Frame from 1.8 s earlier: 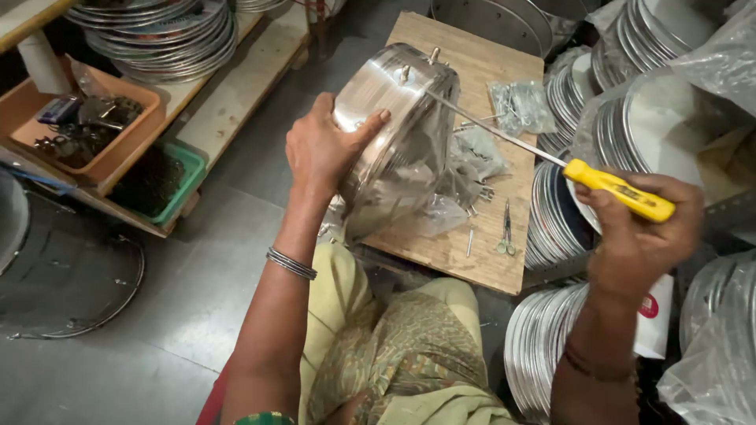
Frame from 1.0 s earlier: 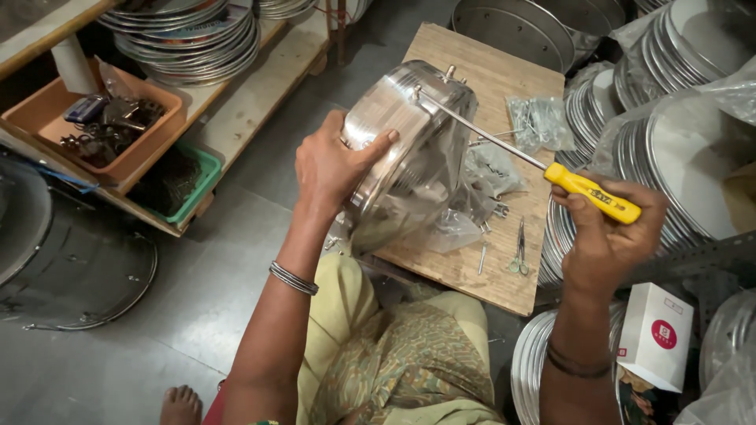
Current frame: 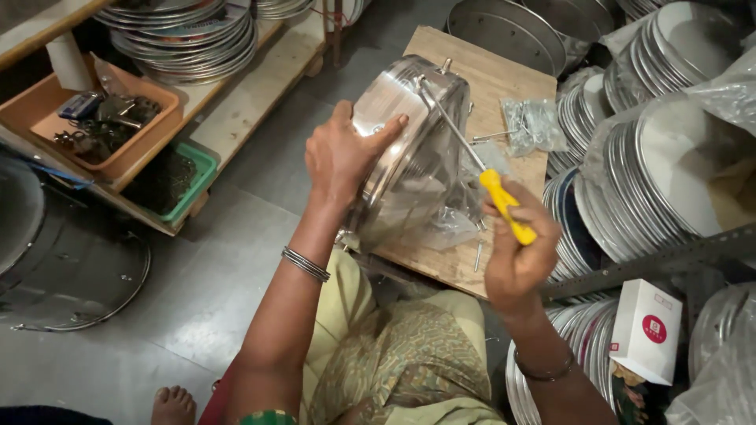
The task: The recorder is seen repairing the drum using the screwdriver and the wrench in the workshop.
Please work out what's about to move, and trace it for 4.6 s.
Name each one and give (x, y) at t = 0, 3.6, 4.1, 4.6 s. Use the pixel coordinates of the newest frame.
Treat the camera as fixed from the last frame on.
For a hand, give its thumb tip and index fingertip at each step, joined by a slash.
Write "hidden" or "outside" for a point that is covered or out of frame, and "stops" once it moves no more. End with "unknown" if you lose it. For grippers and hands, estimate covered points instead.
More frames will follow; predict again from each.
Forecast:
steel drum shell: (408, 148) (407, 200) (404, 191) (394, 180)
yellow-handled screwdriver: (480, 163) hidden (592, 140) (584, 143)
left hand: (405, 121)/(355, 128) (469, 228)/(440, 190) (421, 155)/(395, 152) (382, 121)/(369, 136)

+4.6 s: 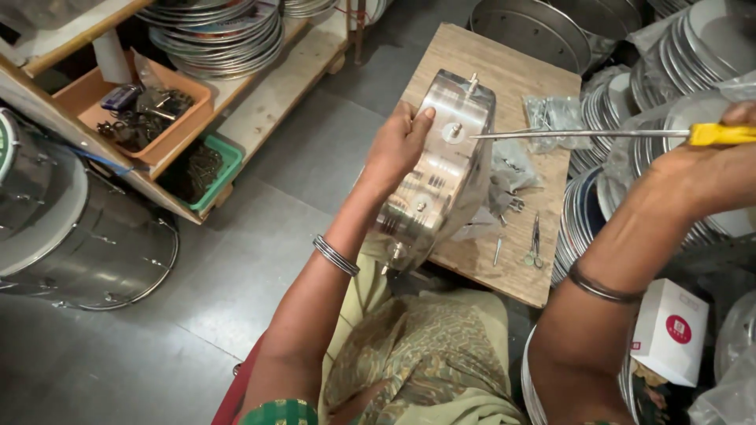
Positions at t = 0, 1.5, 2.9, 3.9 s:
steel drum shell: (439, 169) (432, 160) (443, 164) (461, 185)
yellow-handled screwdriver: (632, 133) (558, 157) (497, 144) (417, 35)
left hand: (430, 110)/(415, 126) (398, 87)/(402, 109) (437, 107)/(419, 104) (465, 186)/(442, 187)
right hand: outside (652, 195)/(652, 193) (533, 191)/(549, 193) (401, 44)/(407, 7)

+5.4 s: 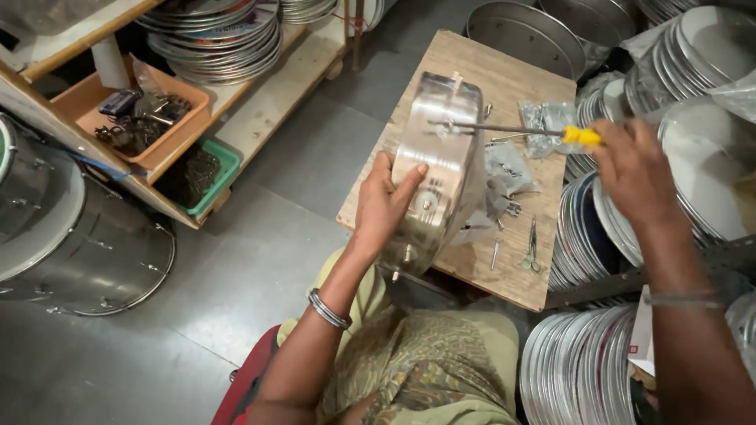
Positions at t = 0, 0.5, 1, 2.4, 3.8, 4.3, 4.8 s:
steel drum shell: (435, 171) (451, 164) (458, 204) (465, 206) (472, 162) (454, 199) (467, 197)
yellow-handled screwdriver: (532, 131) (443, 204) (515, 124) hidden (447, 167) (505, 141) (531, 129)
left hand: (423, 168)/(406, 166) (456, 189)/(428, 188) (463, 230)/(438, 227) (475, 235)/(455, 228) (463, 174)/(437, 178) (472, 191)/(447, 190) (477, 205)/(446, 182)
right hand: (597, 150)/(597, 128) (383, 265)/(378, 255) (524, 2)/(538, 11) unknown

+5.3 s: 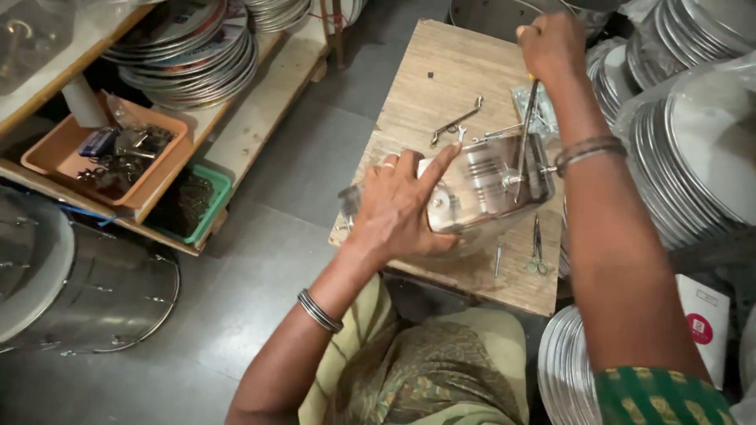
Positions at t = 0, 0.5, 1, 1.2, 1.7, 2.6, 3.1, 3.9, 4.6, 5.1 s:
steel drum shell: (455, 192) (456, 181) (457, 175) (455, 170) (455, 182) (442, 195) (451, 192) (422, 209) (415, 188) (415, 189)
yellow-handled screwdriver: (528, 118) (524, 127) (542, 153) (546, 158) (548, 205) (504, 242) (545, 216) (535, 203) (574, 207) (562, 211)
left hand: (452, 242)/(453, 140) (418, 229)/(426, 120) (422, 218)/(414, 111) (429, 215)/(410, 108) (449, 227)/(415, 120) (452, 239)/(406, 145) (414, 231)/(377, 206) (437, 205)/(390, 168) (401, 143)/(379, 120) (395, 148)/(377, 122)
right hand: (520, 29)/(527, 42) (544, 118)/(555, 75) (554, 153)/(574, 155) (566, 166)/(582, 169) (561, 224)/(567, 239) (514, 262)/(503, 300) (550, 234)/(541, 265) (541, 228)/(541, 247) (619, 269)/(610, 223) (596, 263)/(596, 224)

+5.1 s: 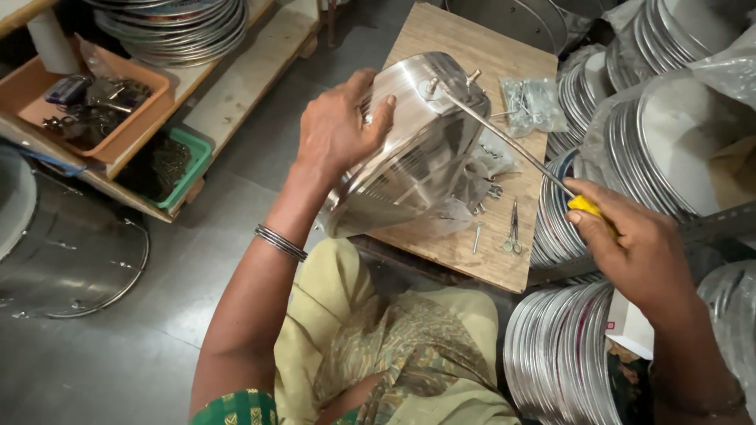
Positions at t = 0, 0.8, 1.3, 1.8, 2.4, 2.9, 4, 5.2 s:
steel drum shell: (408, 144) (413, 144) (408, 208) (413, 169) (394, 129) (385, 137) (395, 155) (406, 136)
yellow-handled screwdriver: (543, 169) (497, 185) (324, 79) (527, 74) (461, 146) (529, 145) (506, 165) (491, 168)
left hand: (391, 100)/(374, 76) (423, 104)/(394, 75) (451, 183)/(436, 159) (399, 175)/(375, 127) (380, 100)/(343, 69) (342, 111)/(329, 76) (351, 134)/(351, 95) (376, 106)/(362, 71)
right hand: (571, 217)/(574, 181) (509, 255)/(492, 214) (305, 87)/(327, 50) outside (497, 205)/(509, 187) (607, 165)/(595, 170) (585, 164)/(580, 174) (530, 210)/(530, 194)

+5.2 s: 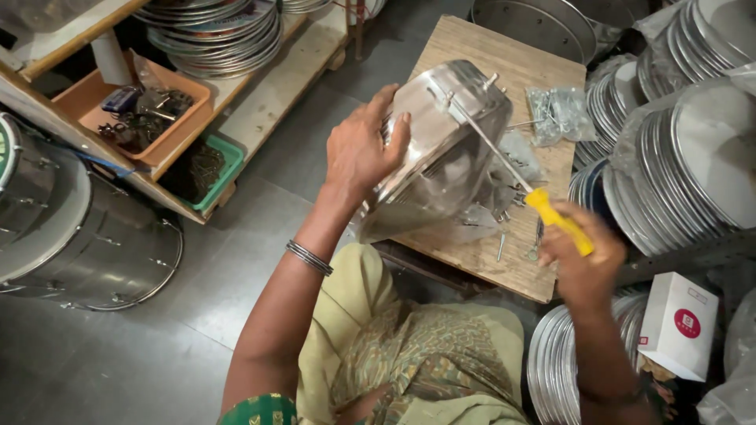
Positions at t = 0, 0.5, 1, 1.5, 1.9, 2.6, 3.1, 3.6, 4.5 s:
steel drum shell: (435, 148) (481, 162) (450, 193) (436, 148) (460, 152) (462, 196) (457, 175) (457, 184) (458, 163)
yellow-handled screwdriver: (520, 179) (370, 172) (534, 113) (507, 154) (457, 191) (523, 124) (534, 135) (541, 168) (517, 196)
left hand: (407, 119)/(394, 85) (432, 166)/(426, 148) (433, 188)/(432, 147) (402, 114)/(386, 89) (454, 137)/(438, 102) (450, 180)/(450, 136) (425, 142)/(427, 100) (424, 145)/(432, 101) (433, 122)/(425, 82)
right hand: (560, 223)/(560, 206) (340, 179)/(371, 159) (556, 32)/(574, 29) (554, 199)/(560, 185) (389, 226)/(409, 204) (519, 30)/(523, 39) (590, 89)/(584, 102) (570, 169)/(578, 157) (549, 240)/(531, 268)

